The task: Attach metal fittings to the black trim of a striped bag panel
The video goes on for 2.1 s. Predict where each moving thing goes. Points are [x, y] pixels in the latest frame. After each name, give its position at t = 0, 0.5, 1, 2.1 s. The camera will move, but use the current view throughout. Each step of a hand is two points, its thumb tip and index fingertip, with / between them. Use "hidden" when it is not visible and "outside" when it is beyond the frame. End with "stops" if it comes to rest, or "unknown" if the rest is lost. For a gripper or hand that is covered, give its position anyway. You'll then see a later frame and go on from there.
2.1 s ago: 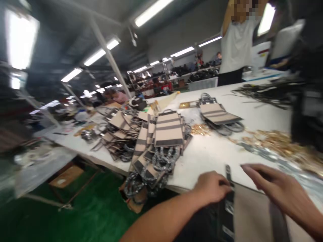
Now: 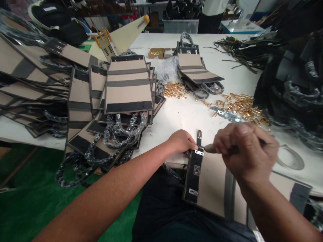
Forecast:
slim metal hand tool: [230, 147] [216, 148] [195, 139] [228, 152]
right hand: [226, 130]/[227, 149] [213, 133]/[218, 151] [181, 135]/[191, 147] [215, 136]/[220, 154]

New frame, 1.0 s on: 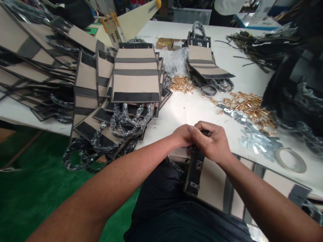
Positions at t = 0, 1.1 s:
slim metal hand tool: [204, 133] [239, 148]
right hand: [190, 128]/[198, 141] [226, 131]/[229, 150]

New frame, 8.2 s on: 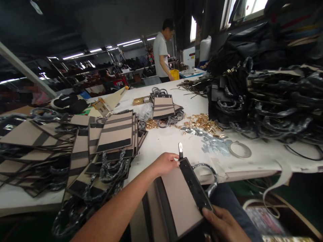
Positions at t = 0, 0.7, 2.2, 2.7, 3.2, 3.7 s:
beige striped bag panel with black trim: [164, 205] [161, 202] [161, 202] [161, 199] [156, 187] [158, 182]
left hand: [180, 164]/[183, 163] [177, 168]/[179, 167] [185, 184]/[182, 166] [184, 183]/[183, 166] [179, 183]/[180, 166] [180, 180]/[180, 167]
right hand: [202, 207]/[202, 224] [200, 206]/[207, 231] [191, 172]/[186, 165] [191, 172]/[185, 165] [189, 169]/[183, 164] [203, 142]/[201, 144]

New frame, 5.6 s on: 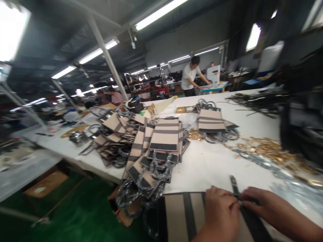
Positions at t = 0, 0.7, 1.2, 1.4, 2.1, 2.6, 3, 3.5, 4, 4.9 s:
beige striped bag panel with black trim: [207, 218] [206, 208] [205, 204] [204, 202] [213, 226] [212, 224] stops
small silver backing plate: [239, 201] [244, 197] [243, 198] [243, 199] [248, 201] stops
square silver backing plate: hidden hidden hidden [244, 151] [269, 229] [263, 230] [264, 234] [259, 229] [260, 229] [258, 227]
left hand: [243, 209]/[244, 208] [233, 198]/[242, 200] [233, 199]/[240, 199] [233, 199]/[240, 199] [242, 201]/[245, 201] [243, 201]/[246, 202] [243, 202]/[245, 202] [243, 202]/[245, 202] [244, 202]/[245, 202] [241, 200]/[245, 200]
right hand: [248, 205]/[241, 204] [250, 171]/[248, 172] [249, 154]/[245, 152] [250, 154]/[247, 154] [272, 224]/[268, 228] [269, 231]/[259, 225] [269, 234]/[257, 225] [265, 232]/[256, 223] [264, 231]/[256, 223] [277, 189]/[283, 204]

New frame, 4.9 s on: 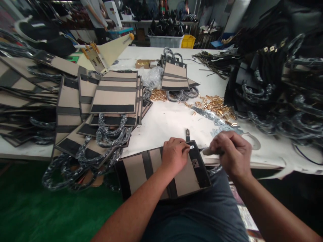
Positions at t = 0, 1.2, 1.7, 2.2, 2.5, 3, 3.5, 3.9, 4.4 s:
beige striped bag panel with black trim: [163, 173] [167, 175] [167, 177] [168, 178] [168, 179] [169, 178] [168, 177] [168, 180] [166, 176]
slim metal hand tool: [217, 150] [202, 138] [197, 139] [195, 141] [196, 139] [198, 137] [194, 139] [198, 143] [202, 142]
left hand: [188, 148]/[190, 148] [187, 148]/[186, 141] unknown
right hand: [216, 136]/[216, 146] [192, 129]/[197, 144] [186, 131]/[193, 147] [191, 130]/[196, 145] [202, 125]/[205, 141] [198, 121]/[202, 139] [199, 127]/[201, 145] [195, 131]/[199, 146] [196, 128]/[200, 143]

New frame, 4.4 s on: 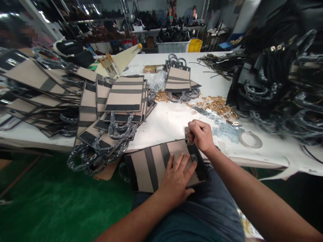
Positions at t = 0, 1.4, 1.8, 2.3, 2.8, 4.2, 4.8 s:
beige striped bag panel with black trim: [164, 167] [169, 170] [167, 166] [166, 165] [164, 165] [153, 169] [157, 200]
slim metal hand tool: [193, 134] [232, 163] [210, 150] [199, 149] [192, 152] [260, 180] hidden
square silver backing plate: [194, 158] [195, 158] [194, 158] [193, 157] hidden [186, 146] hidden
left hand: [197, 193]/[196, 163] [196, 191]/[199, 164] [193, 185]/[198, 160] [194, 184]/[197, 159] [194, 184]/[196, 160] [182, 174]/[187, 156] [109, 181]/[125, 149]
right hand: [188, 123]/[193, 136] [229, 146]/[230, 156] [225, 132]/[221, 144] [206, 135]/[205, 147] [188, 142]/[193, 157] [275, 163]/[263, 183] [240, 128]/[222, 162]

